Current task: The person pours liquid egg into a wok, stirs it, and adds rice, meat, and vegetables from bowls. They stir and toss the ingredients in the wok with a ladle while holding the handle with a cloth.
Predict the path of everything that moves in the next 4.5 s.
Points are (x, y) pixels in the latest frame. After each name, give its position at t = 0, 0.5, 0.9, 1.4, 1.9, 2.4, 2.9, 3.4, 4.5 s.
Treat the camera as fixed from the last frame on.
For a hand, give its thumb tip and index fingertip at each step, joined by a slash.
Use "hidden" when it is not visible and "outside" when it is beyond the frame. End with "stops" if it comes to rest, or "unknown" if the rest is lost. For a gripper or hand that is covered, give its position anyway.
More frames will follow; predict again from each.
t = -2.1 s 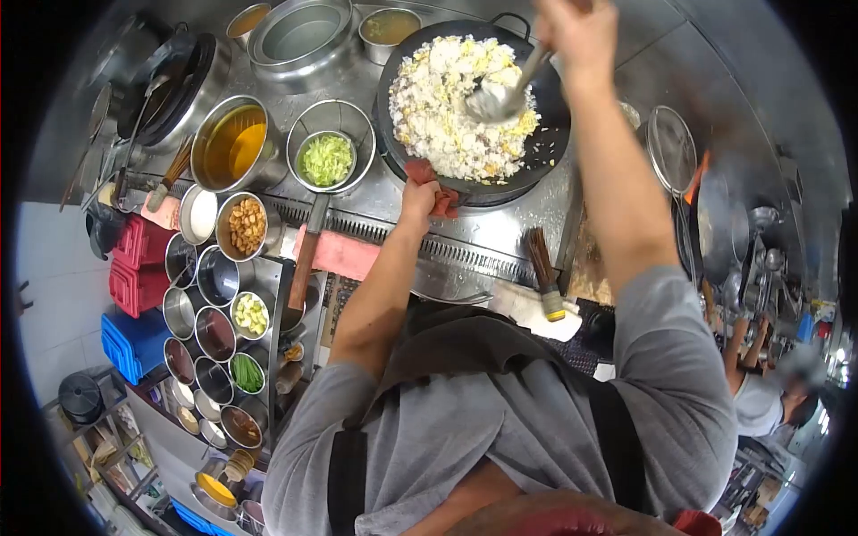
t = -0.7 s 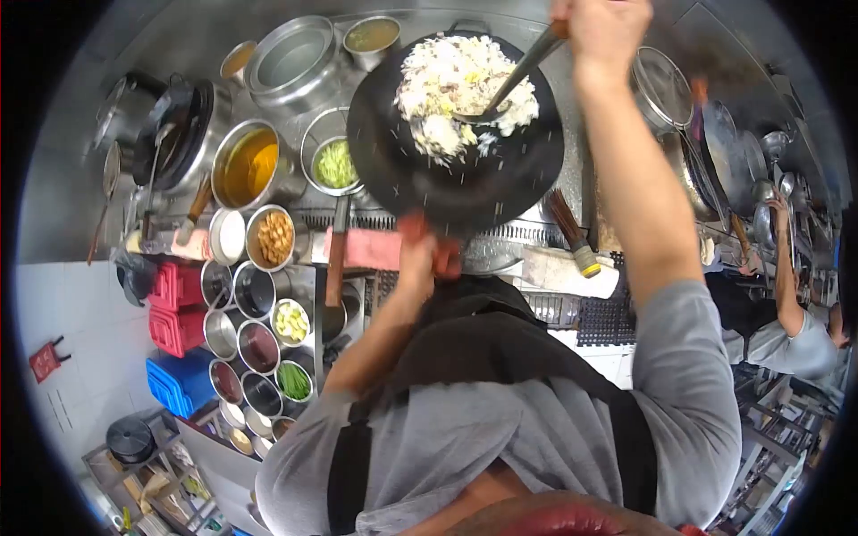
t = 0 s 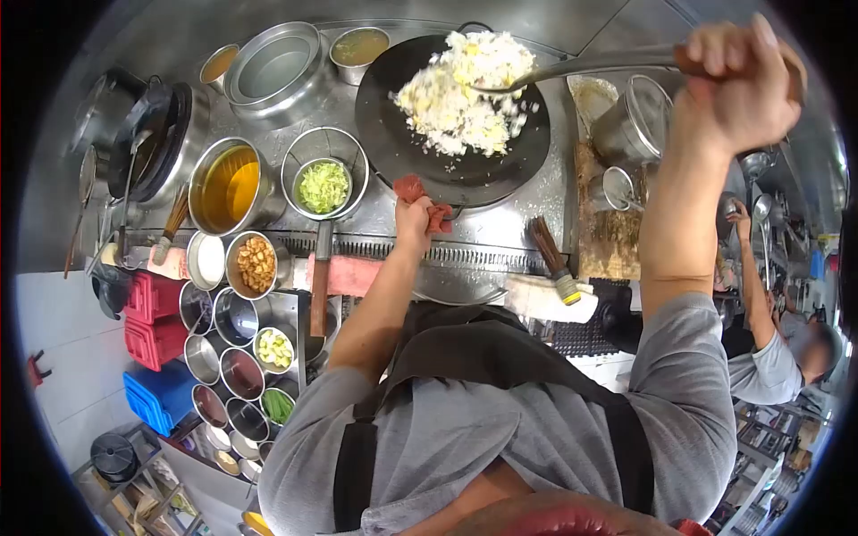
long metal ladle with wooden grip: (590, 64) (527, 59) (504, 51) (521, 47) (500, 61) (524, 70) (537, 102) (541, 94) (499, 58)
egg fried rice: (466, 94) (438, 96) (438, 96) (466, 95) (479, 101) (462, 104) (466, 97) (465, 96) (444, 87)
right hand: (759, 30)/(752, 55) outside outside outside/(581, 2) (490, 28)/(502, 37) (578, 2)/(580, 19) (619, 59)/(629, 69) (610, 50)/(614, 63) outside/(566, 13)

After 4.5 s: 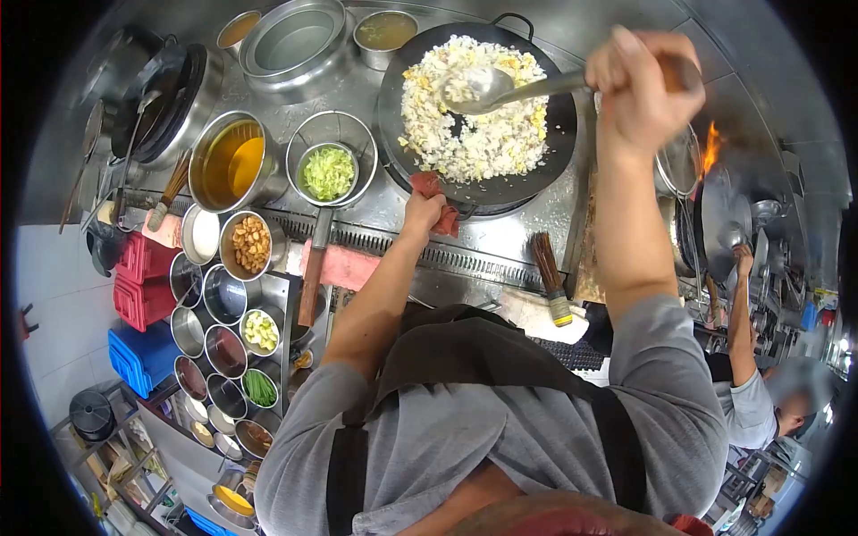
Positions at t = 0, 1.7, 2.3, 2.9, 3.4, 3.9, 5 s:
black wok: (477, 114) (477, 155) (479, 161) (460, 185) (472, 148) (477, 112) (479, 112)
long metal ladle with wooden grip: (543, 87) (562, 156) (572, 173) (608, 159) (635, 130) (547, 82) (545, 64)
red cloth: (436, 201) (437, 237) (439, 259) (421, 314) (429, 238) (441, 200) (438, 202)
egg fried rice: (475, 109) (473, 195) (506, 169) (513, 163) (507, 130) (473, 109) (482, 110)
left hand: (439, 200)/(441, 193) (443, 241)/(448, 226) (443, 257)/(444, 238) (431, 295)/(426, 268) (440, 241)/(445, 225) (444, 206)/(445, 189) (441, 198)/(439, 192)
right hand: (623, 33)/(630, 53) outside/(682, 24) (647, 58)/(658, 78) (734, 39)/(739, 66) (787, 66)/(782, 81) outside/(601, 11) (608, 2)/(616, 20)

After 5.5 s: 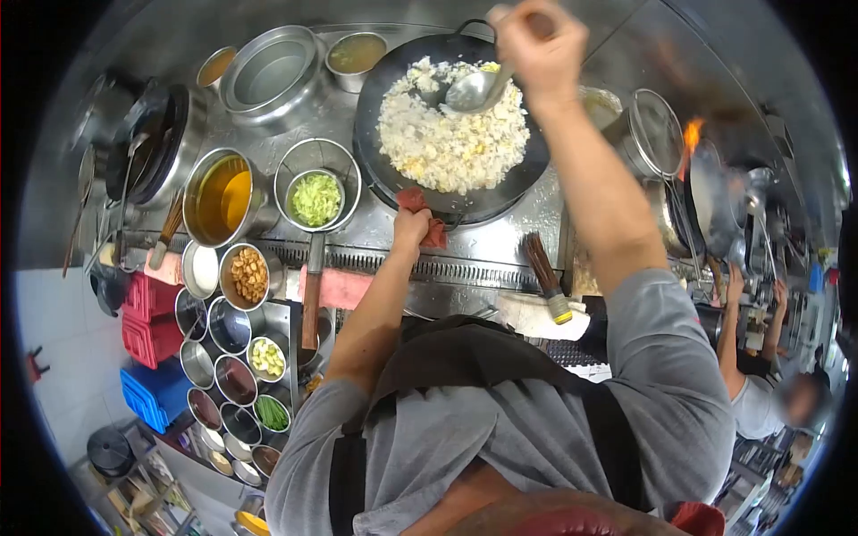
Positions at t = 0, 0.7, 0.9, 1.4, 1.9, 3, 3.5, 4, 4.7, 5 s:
black wok: (453, 127) (448, 129) (454, 126) (451, 126) (450, 125) (433, 202) (450, 190) (456, 165) (440, 153) (449, 122)
long metal ladle with wooden grip: (499, 80) (478, 121) (499, 109) (510, 73) (489, 105) (580, 162) (548, 197) (530, 176) (584, 98) (492, 93)
red cloth: (422, 216) (422, 215) (422, 214) (421, 215) (422, 216) (407, 294) (414, 269) (418, 241) (410, 241) (417, 211)
egg fried rice: (453, 127) (441, 141) (437, 141) (435, 130) (437, 135) (422, 218) (467, 211) (460, 203) (460, 135) (440, 112)
left hand: (424, 214)/(424, 208) (425, 213)/(429, 211) (424, 215)/(427, 211) (426, 211)/(427, 206) (428, 215)/(429, 207) (420, 275)/(423, 263) (422, 262)/(426, 247) (424, 245)/(430, 238) (414, 246)/(418, 231) (424, 213)/(426, 204)
right hand: (500, 14)/(516, 25) (497, 88)/(507, 99) (544, 48)/(556, 64) outside/(583, 16) (526, 47)/(538, 61) unknown

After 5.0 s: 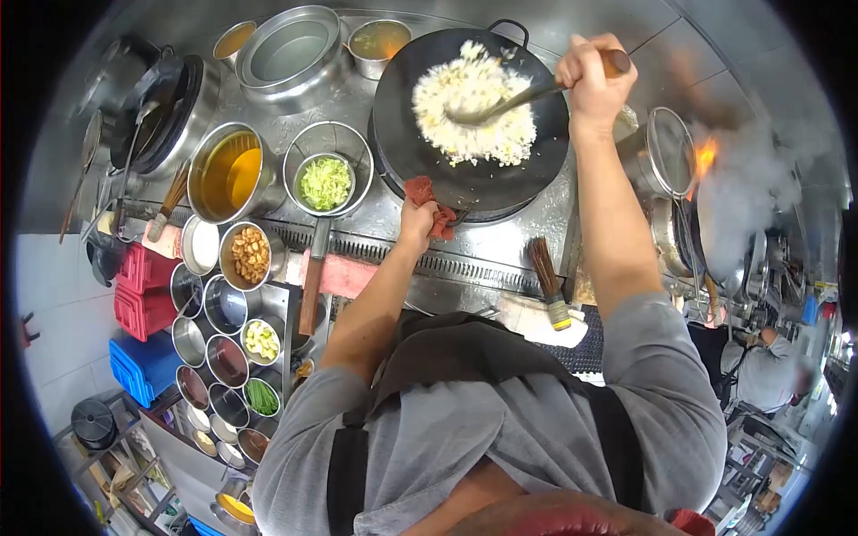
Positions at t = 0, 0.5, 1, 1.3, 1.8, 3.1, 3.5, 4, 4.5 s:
long metal ladle with wooden grip: (528, 96) (517, 87) (538, 82) (529, 91) (563, 96) (520, 145) (522, 150) (530, 101) (529, 67)
egg fried rice: (473, 109) (473, 117) (468, 124) (473, 126) (478, 131) (485, 137) (476, 132) (471, 119) (460, 117)
right hand: (593, 28)/(598, 49) (567, 13)/(578, 28) (537, 29)/(551, 39) (581, 20)/(589, 35) (624, 34)/(626, 55) (542, 128)/(552, 137) (564, 111)/(576, 126) (555, 57)/(568, 66) outside

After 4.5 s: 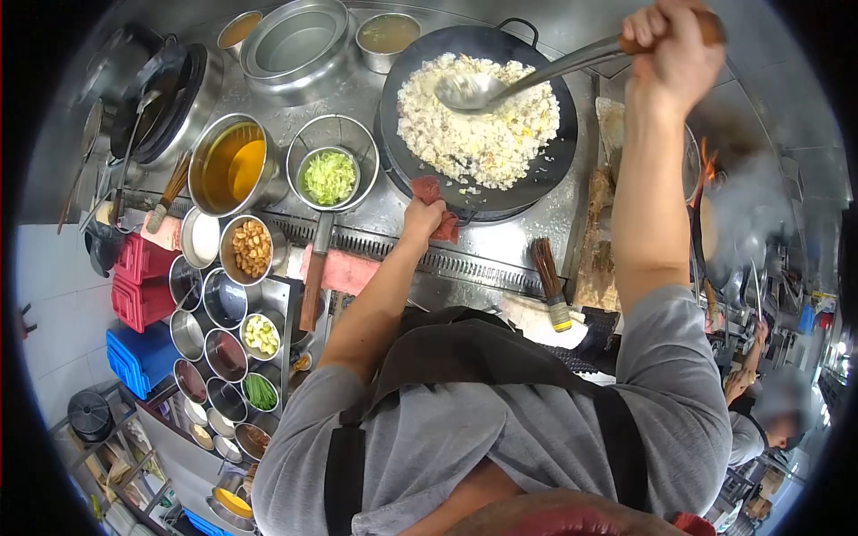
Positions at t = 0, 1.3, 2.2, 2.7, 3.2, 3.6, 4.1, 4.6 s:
black wok: (479, 118) (461, 195) (482, 188) (481, 158) (478, 124) stops
long metal ladle with wooden grip: (550, 72) (605, 199) (600, 213) (565, 191) (643, 114) (555, 94) (558, 99) (555, 87)
red cloth: (436, 206) (426, 285) (432, 266) (435, 233) (440, 207) stops
egg fried rice: (477, 119) (466, 223) (509, 225) (489, 196) (486, 122) (459, 125) (473, 125) (483, 121)
left hand: (439, 206)/(442, 202) (443, 272)/(446, 259) (437, 270)/(444, 253) (441, 235)/(447, 233) (445, 210)/(448, 198) (442, 206)/(439, 189) (441, 209)/(436, 199) (437, 206)/(436, 199)
right hand: outside/(662, 13) (746, 20)/(745, 47) (717, 83)/(721, 101) (649, 58)/(660, 83) (818, 133)/(802, 152) outside (638, 42)/(642, 62) (634, 28)/(640, 44)

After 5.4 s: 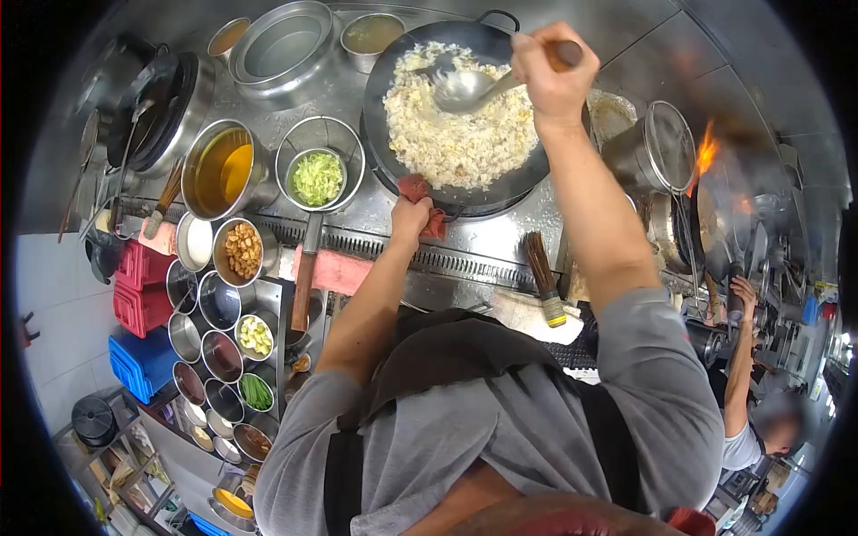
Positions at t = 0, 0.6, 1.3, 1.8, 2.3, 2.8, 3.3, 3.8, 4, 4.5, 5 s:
black wok: (463, 114) (466, 116) (455, 166) (487, 286) (477, 284) (449, 164) (443, 117) (448, 113) (449, 116) (465, 125) (475, 160)
long metal ladle with wooden grip: (501, 83) (541, 106) (551, 136) (560, 154) (583, 202) (638, 146) (516, 87) (492, 82) (498, 80) (554, 100) (533, 129)
red cloth: (424, 202) (422, 203) (419, 226) (409, 326) (407, 289) (416, 216) (421, 204) (423, 204) (421, 204) (411, 209) (359, 376)
egg fried rice: (460, 118) (465, 131) (452, 152) (491, 178) (473, 203) (459, 142) (427, 118) (433, 112) (445, 114) (470, 125) (481, 162)
left hand: (425, 203)/(423, 199) (425, 203)/(427, 203) (427, 224)/(430, 212) (419, 307)/(420, 287) (418, 284)/(420, 265) (423, 221)/(422, 207) (426, 205)/(430, 192) (425, 204)/(422, 190) (426, 206)/(422, 192) (414, 201)/(415, 199) (368, 372)/(365, 370)
right hand: (538, 30)/(543, 45) (609, 59)/(615, 74) outside (729, 37)/(733, 60) (708, 63)/(721, 90) unknown

